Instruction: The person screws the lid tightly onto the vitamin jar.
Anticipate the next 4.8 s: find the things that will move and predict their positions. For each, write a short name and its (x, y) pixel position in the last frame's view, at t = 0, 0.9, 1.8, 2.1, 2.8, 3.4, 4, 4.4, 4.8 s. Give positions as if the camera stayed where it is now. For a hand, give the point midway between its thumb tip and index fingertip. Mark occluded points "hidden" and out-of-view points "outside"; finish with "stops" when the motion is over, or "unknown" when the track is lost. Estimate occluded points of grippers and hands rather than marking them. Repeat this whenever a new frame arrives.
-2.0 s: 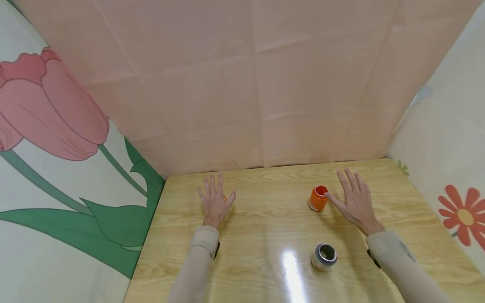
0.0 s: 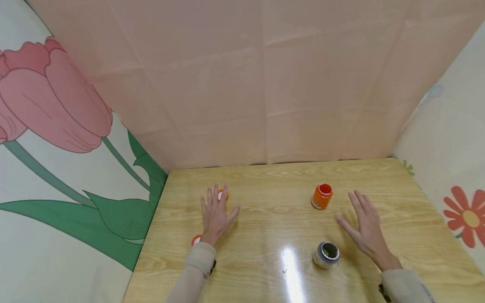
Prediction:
left hand: (241, 195) (243, 203) (238, 211) (236, 212) (233, 215) (232, 218) (229, 219) (227, 220) (223, 223)
right hand: (354, 206) (352, 214) (354, 225) (354, 227) (351, 234) (345, 243) (334, 247) (327, 250) (327, 251)

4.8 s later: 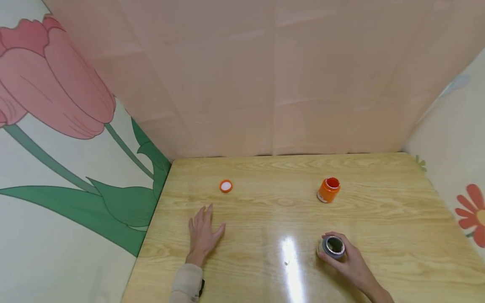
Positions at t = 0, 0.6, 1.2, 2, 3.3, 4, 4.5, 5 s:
dark blue-grey vitamin jar: (331, 247) (332, 248) (331, 248) (331, 248) (326, 247) (320, 246) (314, 246) (311, 244)
orange screw lid with white lettering: (201, 234) (201, 234) (201, 234) (202, 232) (213, 228) (224, 226) (232, 223) (238, 217)
left hand: (227, 215) (221, 219) (218, 225) (212, 232) (225, 228) (236, 225) (243, 223) (248, 221)
right hand: (332, 246) (332, 245) (335, 245) (335, 244) (329, 245) (324, 245) (317, 243) (313, 241)

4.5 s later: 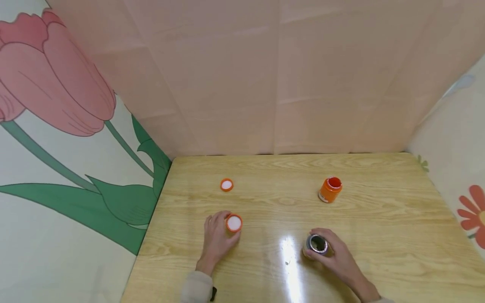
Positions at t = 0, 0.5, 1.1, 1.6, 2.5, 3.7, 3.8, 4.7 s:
dark blue-grey vitamin jar: (315, 246) (313, 244) (311, 241) (310, 241) (302, 241) (292, 241) stops
orange screw lid with white lettering: (234, 223) (238, 220) (246, 217) (253, 217) (262, 221) (273, 228) (275, 228) (278, 230)
left hand: (244, 223) (249, 220) (256, 218) (263, 218) (273, 224) (284, 230) (285, 231) (289, 232)
right hand: (319, 244) (314, 241) (312, 240) (311, 240) (302, 241) (291, 241) stops

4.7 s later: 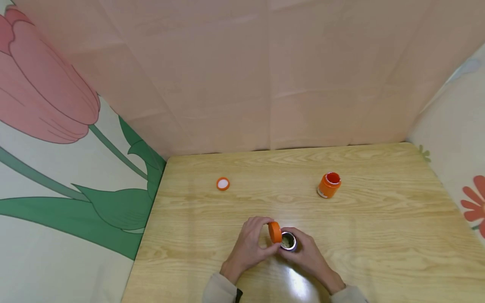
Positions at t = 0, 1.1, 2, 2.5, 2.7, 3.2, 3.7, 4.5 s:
orange screw lid with white lettering: (275, 232) (281, 238) (286, 241) stops
left hand: (287, 234) (296, 239) (302, 242) (303, 244) (303, 244) (303, 245) (303, 239) (301, 241)

